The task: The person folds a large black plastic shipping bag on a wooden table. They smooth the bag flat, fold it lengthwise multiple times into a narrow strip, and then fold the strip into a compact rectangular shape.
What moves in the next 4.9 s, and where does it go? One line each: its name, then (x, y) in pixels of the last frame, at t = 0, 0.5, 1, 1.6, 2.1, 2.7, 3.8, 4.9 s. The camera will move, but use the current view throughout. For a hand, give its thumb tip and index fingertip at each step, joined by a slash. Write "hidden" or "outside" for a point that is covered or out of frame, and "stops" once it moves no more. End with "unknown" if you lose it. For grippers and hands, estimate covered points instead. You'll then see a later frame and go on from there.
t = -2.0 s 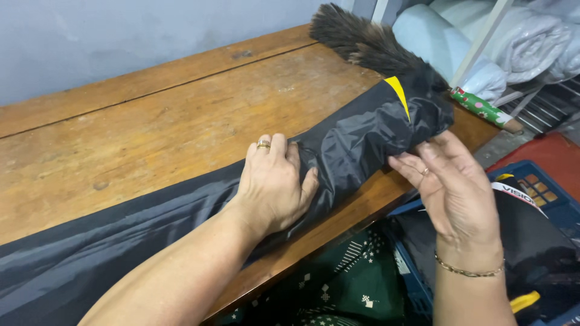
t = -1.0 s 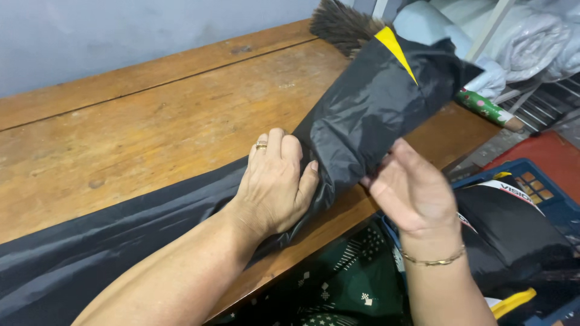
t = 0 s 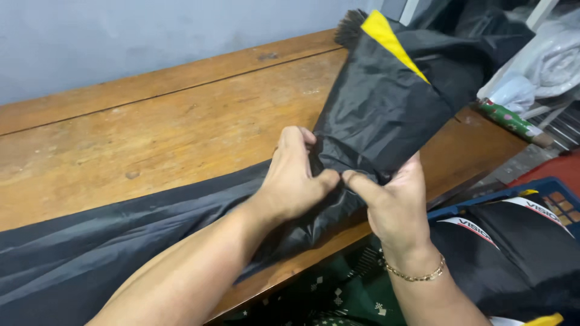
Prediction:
black plastic bag with yellow accent: (249, 197) (267, 216) (278, 225) (262, 213) (262, 215) (259, 215) (206, 196) (150, 246)
left hand: (330, 178)/(312, 142) (319, 163)/(307, 134) (332, 170)/(309, 169) (293, 162)/(285, 155) (292, 155)/(277, 146) (292, 154)/(280, 147) (253, 123)/(252, 129) (83, 210)/(92, 175)
right hand: (342, 171)/(373, 125) (342, 178)/(374, 136) (340, 189)/(401, 128) (350, 196)/(366, 149) (314, 206)/(393, 139) (343, 186)/(382, 136) (332, 231)/(282, 179) (329, 218)/(241, 205)

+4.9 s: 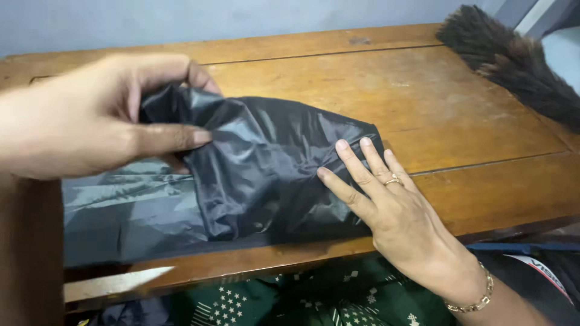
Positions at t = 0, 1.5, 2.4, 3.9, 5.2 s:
black plastic bag with yellow accent: (245, 186) (201, 180) (235, 202) (210, 205) (187, 197)
left hand: (208, 138)/(218, 111) (225, 210)/(183, 236) (314, 118)/(246, 102) (226, 185)/(224, 178) (185, 202)/(161, 173)
right hand: (401, 210)/(324, 173) (400, 214)/(315, 173) (389, 210)/(316, 180) (377, 197)/(362, 115) (245, 218)/(237, 163)

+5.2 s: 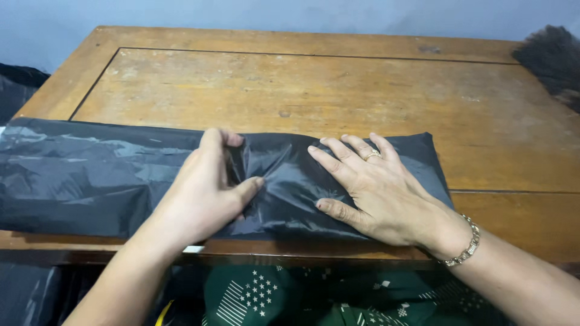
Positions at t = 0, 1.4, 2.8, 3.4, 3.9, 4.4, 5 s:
black plastic bag with yellow accent: (263, 177) (214, 188) (213, 182) (211, 182) (216, 186) (220, 188) (231, 182)
left hand: (262, 180)/(241, 150) (296, 167)/(291, 156) (206, 183)/(190, 149) outside (52, 222)/outside (152, 155)/(128, 151) (163, 145)/(159, 145)
right hand: (318, 205)/(310, 152) (291, 249)/(273, 158) (236, 205)/(219, 154) (239, 203)/(220, 173) (239, 203)/(220, 173) (240, 200)/(217, 164) (248, 166)/(224, 137)

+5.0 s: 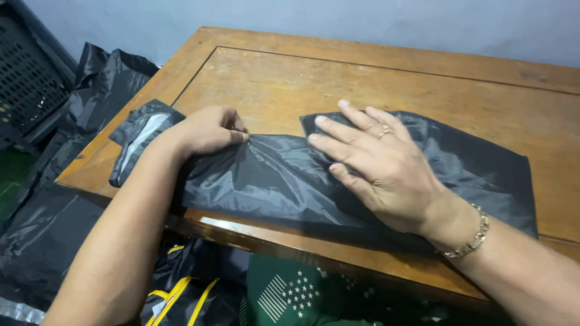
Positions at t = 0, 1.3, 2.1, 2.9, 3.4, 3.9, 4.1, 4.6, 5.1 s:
black plastic bag with yellow accent: (304, 181) (281, 182) (286, 171) (419, 156) (413, 164) (413, 175) (408, 181) (417, 178) (409, 184)
left hand: (245, 137)/(240, 137) (178, 187)/(167, 227) (174, 141)/(175, 132) (405, 177)/(423, 149) (403, 203)/(420, 167) (413, 242)/(418, 174) (407, 237)/(416, 179) (408, 253)/(432, 177) (360, 175)/(369, 163)
right hand: (335, 169)/(315, 139) (301, 205)/(281, 180) (295, 219)/(281, 179) (261, 186)/(272, 143) (305, 120)/(314, 99) unknown

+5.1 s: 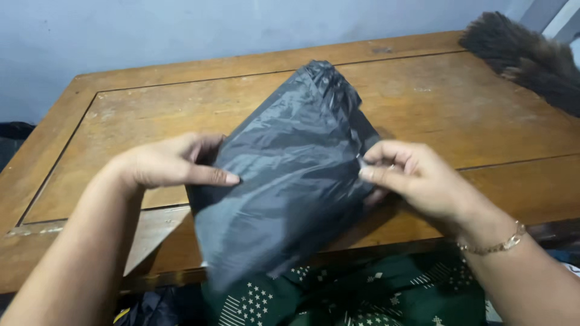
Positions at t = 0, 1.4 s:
black plastic bag with yellow accent: (285, 172) (358, 186)
left hand: (235, 179)/(250, 165) (332, 110)/(332, 119)
right hand: (363, 174)/(364, 172) (386, 147)/(381, 121)

